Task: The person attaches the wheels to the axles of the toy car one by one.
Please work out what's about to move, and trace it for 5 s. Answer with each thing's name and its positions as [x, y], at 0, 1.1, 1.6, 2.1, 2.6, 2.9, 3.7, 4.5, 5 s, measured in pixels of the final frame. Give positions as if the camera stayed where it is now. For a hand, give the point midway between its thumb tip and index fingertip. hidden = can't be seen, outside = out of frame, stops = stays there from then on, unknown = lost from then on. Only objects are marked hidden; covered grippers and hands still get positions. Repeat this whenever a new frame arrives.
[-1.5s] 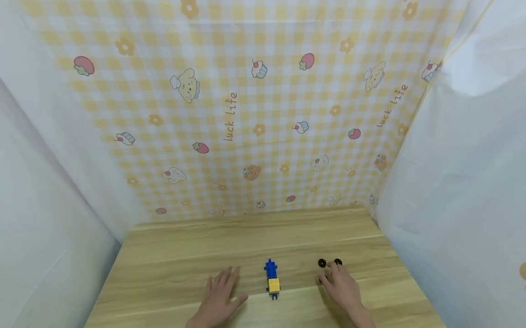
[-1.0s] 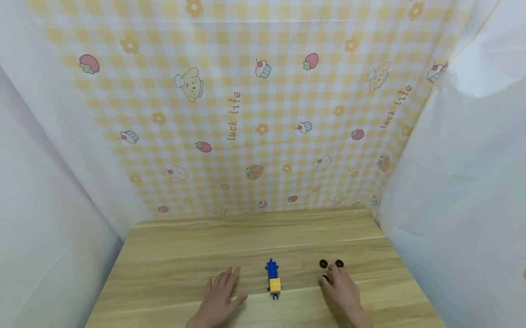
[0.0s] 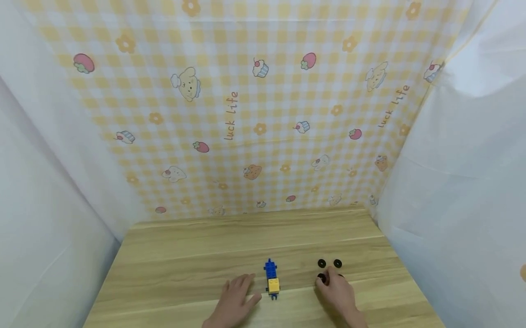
blue and yellow toy car: [272, 279] [272, 279] [274, 277] [272, 276] [273, 269] [272, 266] [271, 260] stops
black toy wheel: [321, 277] hidden [319, 278] [313, 278] [306, 278] [290, 275] [276, 267] stops
left hand: [255, 288] [276, 281] [279, 284] [272, 278] [271, 275] [273, 272] [268, 262] stops
right hand: [319, 282] [316, 276] [313, 281] [309, 283] [300, 283] [284, 279] [272, 273] stops

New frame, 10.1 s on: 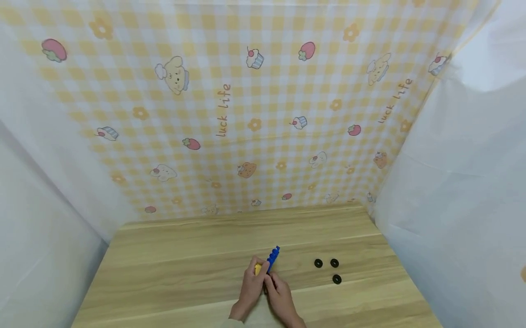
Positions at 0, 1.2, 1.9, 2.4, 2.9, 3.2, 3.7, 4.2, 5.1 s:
blue and yellow toy car: [268, 264] [261, 264] [261, 266] [260, 267] [259, 271] [261, 275] [260, 276] [266, 276] [267, 277]
black toy wheel: hidden [259, 276] [259, 277] [262, 278] [259, 281] [264, 284] [263, 286] [268, 283] [270, 285]
black toy wheel: [337, 279] [337, 279] [336, 278] [335, 281] [340, 273] [311, 266] [272, 263] stops
right hand: [261, 282] [275, 282] [335, 276] [332, 283] [335, 275] [307, 268] [268, 266] stops

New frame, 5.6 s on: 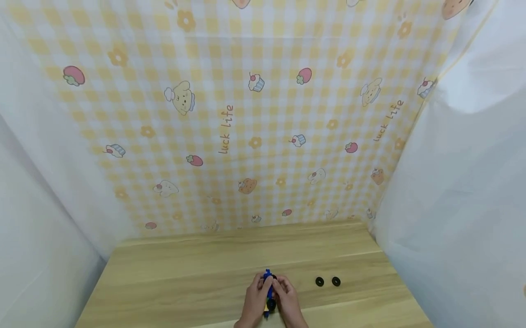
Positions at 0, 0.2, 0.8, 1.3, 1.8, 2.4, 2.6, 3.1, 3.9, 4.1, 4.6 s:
blue and yellow toy car: [269, 293] [268, 294] [267, 295] [267, 295] [267, 295] [267, 295] [267, 295] [266, 294] [265, 294] [264, 294] [256, 287]
black toy wheel: [274, 278] [274, 279] [271, 279] [272, 280] [272, 279] [272, 280] [272, 279] [273, 280] [273, 280] [273, 280] [262, 273]
left hand: [268, 277] [269, 278] [267, 278] [268, 280] [269, 280] [268, 280] [267, 280] [264, 282] [264, 283] [263, 284] [257, 281]

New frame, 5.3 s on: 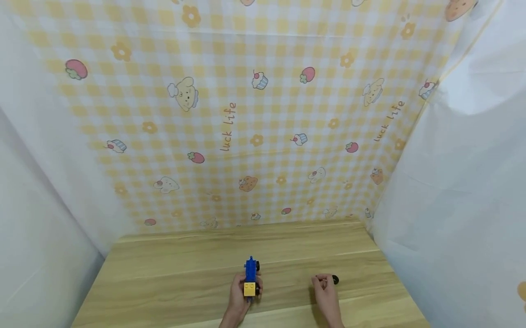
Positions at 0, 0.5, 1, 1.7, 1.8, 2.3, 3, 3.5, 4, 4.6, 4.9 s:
blue and yellow toy car: [251, 279] [256, 274] [257, 275] [255, 269] [255, 268] [264, 270] [266, 271] [267, 273] stops
black toy wheel: [258, 266] [261, 263] [262, 264] [248, 261] [248, 261] [258, 258] [259, 259] [263, 259] [266, 261] stops
black toy wheel: [318, 279] [318, 279] [316, 281] [303, 276] [299, 274] [275, 282] [274, 283] [270, 287] hidden hidden hidden
left hand: [251, 275] [255, 271] [256, 272] [258, 274] [258, 275] [265, 278] [262, 277] [264, 277] [268, 280] stops
right hand: [313, 279] [316, 280] [313, 283] [300, 278] [295, 276] [271, 283] [270, 286] [265, 291] stops

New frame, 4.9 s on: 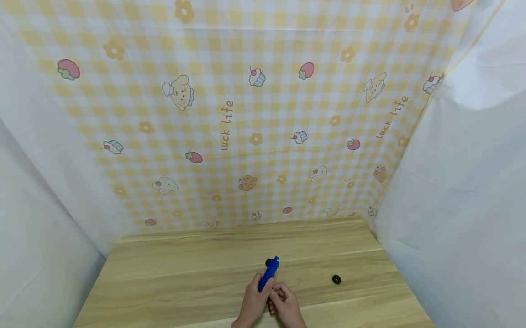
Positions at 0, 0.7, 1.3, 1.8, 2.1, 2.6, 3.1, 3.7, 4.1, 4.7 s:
black toy wheel: [268, 262] [268, 263] [264, 262] [264, 262] [264, 262] [261, 262] [264, 264] [260, 271] [264, 273] hidden
black toy wheel: [336, 280] [336, 280] [336, 280] [336, 280] [336, 280] [336, 277] [336, 282] [281, 285] [276, 281] [271, 276]
left hand: [269, 281] [267, 282] [265, 281] [264, 281] [264, 281] [264, 277] [264, 280] [259, 274] [266, 276] [266, 277]
right hand: [266, 295] [265, 297] [302, 289] [341, 287] [340, 280] [338, 279] [333, 286] [276, 288] [273, 280] [268, 277]

